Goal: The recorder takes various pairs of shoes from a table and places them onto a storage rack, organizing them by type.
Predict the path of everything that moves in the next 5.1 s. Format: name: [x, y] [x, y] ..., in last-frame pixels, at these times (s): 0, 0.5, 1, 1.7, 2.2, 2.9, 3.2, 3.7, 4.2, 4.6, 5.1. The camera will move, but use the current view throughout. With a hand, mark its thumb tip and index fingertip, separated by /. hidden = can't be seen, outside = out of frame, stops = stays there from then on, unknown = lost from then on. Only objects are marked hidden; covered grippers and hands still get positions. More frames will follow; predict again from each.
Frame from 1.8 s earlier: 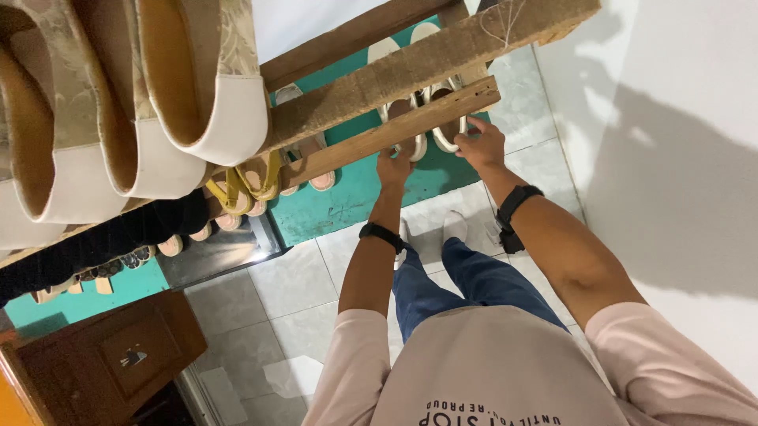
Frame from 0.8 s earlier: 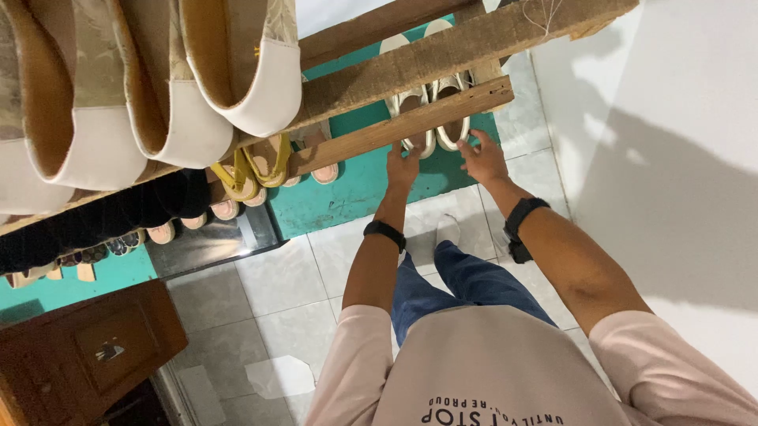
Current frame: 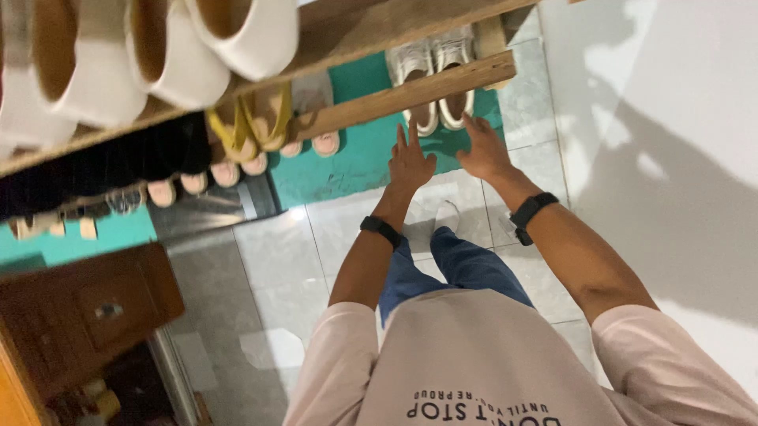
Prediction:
left hand: [432, 158]/[411, 117] [284, 258]/[273, 248] outside outside outside outside outside outside outside outside outside
right hand: [460, 153]/[467, 112] [427, 206]/[423, 187] [225, 319]/[215, 313] [75, 419]/[69, 417] outside outside outside outside outside outside outside

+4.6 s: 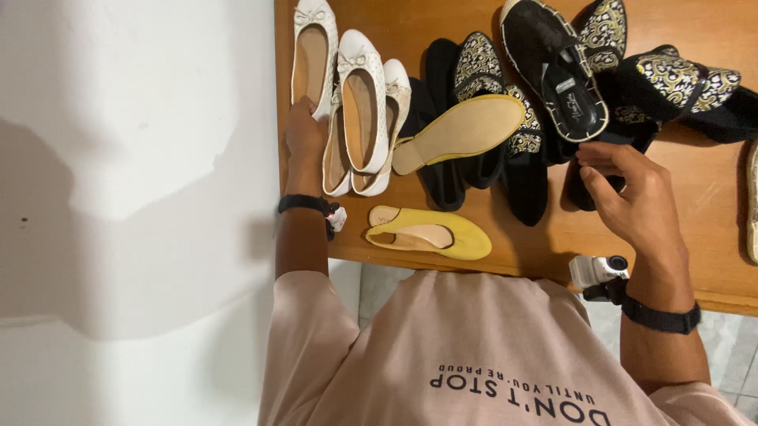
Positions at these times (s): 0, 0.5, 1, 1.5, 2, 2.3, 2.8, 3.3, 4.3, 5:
white ballet flat with bow: [313, 59] [306, 98] [291, 116] [449, 107] [430, 129] [425, 126] [536, 128] outside outside outside
white ballet flat with bow: [361, 101] [361, 101] [361, 101] [361, 101] [368, 114] [376, 114] [426, 102] [722, 143] outside outside
pale beige mesh mule: [753, 201] [753, 201] [753, 201] [753, 201] [753, 201] [753, 201] [753, 201] [753, 201] [753, 201] outside
left hand: [326, 117]/[313, 111] [335, 151]/[322, 151] [297, 161]/[287, 158] [380, 152]/[367, 129] [374, 171]/[360, 158] [373, 167]/[364, 159] [405, 171]/[407, 164] [699, 220]/[699, 213] outside outside
right hand: [587, 170]/[587, 152] [549, 170]/[546, 151] [533, 176]/[526, 155] [517, 177]/[511, 155] [460, 176]/[471, 146] [429, 181]/[458, 130] [554, 202]/[574, 144] outside outside outside

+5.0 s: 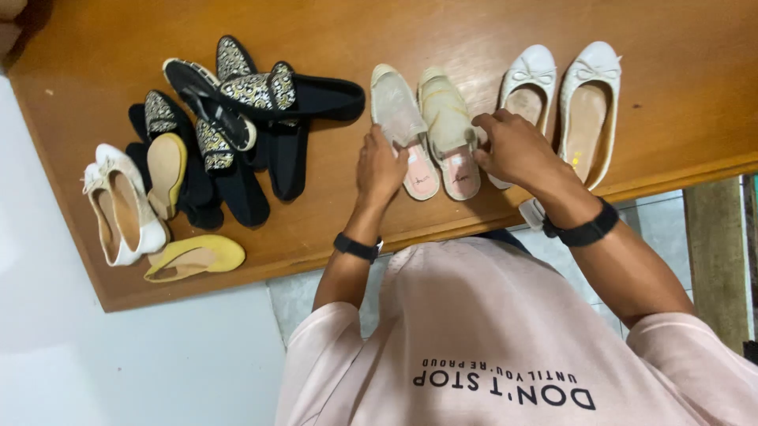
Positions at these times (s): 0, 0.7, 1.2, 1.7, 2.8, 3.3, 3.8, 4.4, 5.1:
white ballet flat with bow: [589, 116] [589, 116] [589, 116] [589, 116] [579, 141] [576, 149] [565, 133] [699, 190] outside
white ballet flat with bow: [525, 106] [525, 106] [525, 106] [525, 106] [516, 140] [509, 156] [508, 134] [631, 160] outside
pale beige mesh mule: [403, 130] [385, 155] [378, 168] [381, 169] [391, 174] [391, 174] [391, 174] [391, 174] hidden
yellowish beige mesh mule: [449, 133] [428, 146] [423, 148] [422, 150] [434, 156] [434, 156] [434, 156] [434, 156] hidden
left hand: [402, 149]/[378, 127] [370, 171]/[357, 148] [370, 184]/[358, 182] [373, 188]/[363, 181] [532, 198]/[524, 178] [511, 188]/[491, 175] [511, 191]/[498, 163] [628, 222]/[632, 198] outside
right hand: [477, 156]/[476, 123] [447, 154]/[431, 122] [432, 169]/[446, 144] [438, 172]/[446, 147] [590, 187]/[604, 162] [585, 188]/[588, 164] [565, 200]/[573, 174] [657, 257]/[680, 233] outside

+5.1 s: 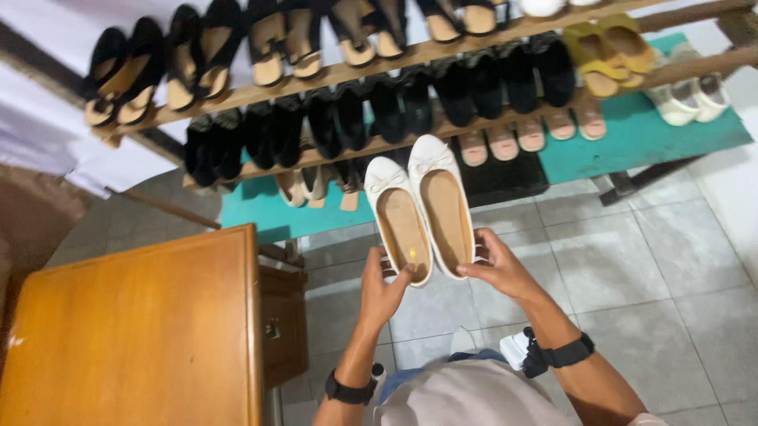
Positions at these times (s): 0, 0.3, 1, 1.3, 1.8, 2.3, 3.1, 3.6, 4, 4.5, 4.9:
white ballet flat with bow: [442, 205] [531, 184] [740, 113] outside outside outside outside outside outside outside outside
white ballet flat with bow: [398, 221] [478, 189] [664, 100] outside outside outside outside outside outside outside outside
left hand: [408, 265]/[394, 254] [505, 234]/[483, 218] [696, 119]/[679, 103] outside outside outside outside outside outside outside outside
right hand: [459, 269]/[462, 241] [553, 248]/[558, 222] [742, 170]/outside outside outside outside outside outside outside outside outside

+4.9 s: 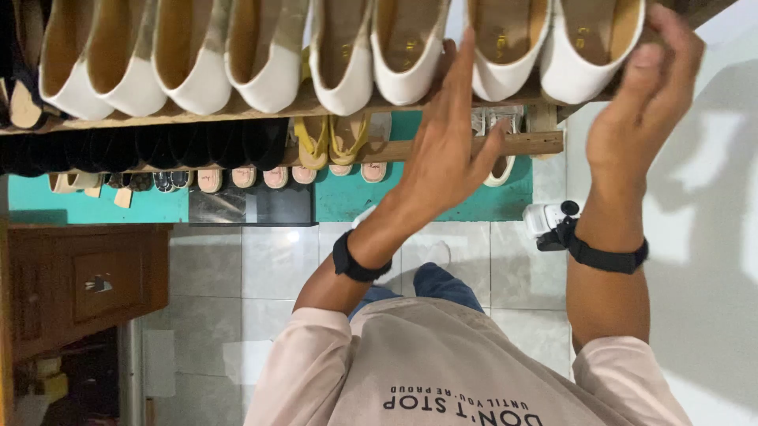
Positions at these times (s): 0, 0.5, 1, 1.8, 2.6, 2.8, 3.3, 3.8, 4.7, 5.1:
left hand: [503, 118]/[456, 41] [272, 280]/[275, 249] outside outside outside outside outside outside outside outside
right hand: [640, 63]/[651, 17] [429, 186]/[427, 176] [150, 327]/[147, 321] outside outside outside outside outside outside outside

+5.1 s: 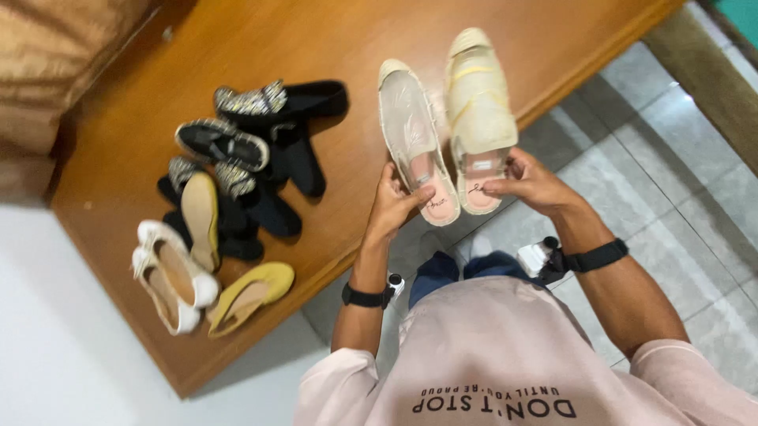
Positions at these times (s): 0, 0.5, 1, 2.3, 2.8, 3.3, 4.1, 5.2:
pale beige mesh mule: [416, 142] [579, 140] outside outside outside outside outside outside
yellowish beige mesh mule: [480, 121] [667, 145] outside outside outside outside outside outside
left hand: [429, 189]/[409, 161] [626, 214]/[608, 168] outside outside outside outside outside outside
right hand: [488, 186]/[480, 154] [698, 238]/[693, 194] outside outside outside outside outside outside

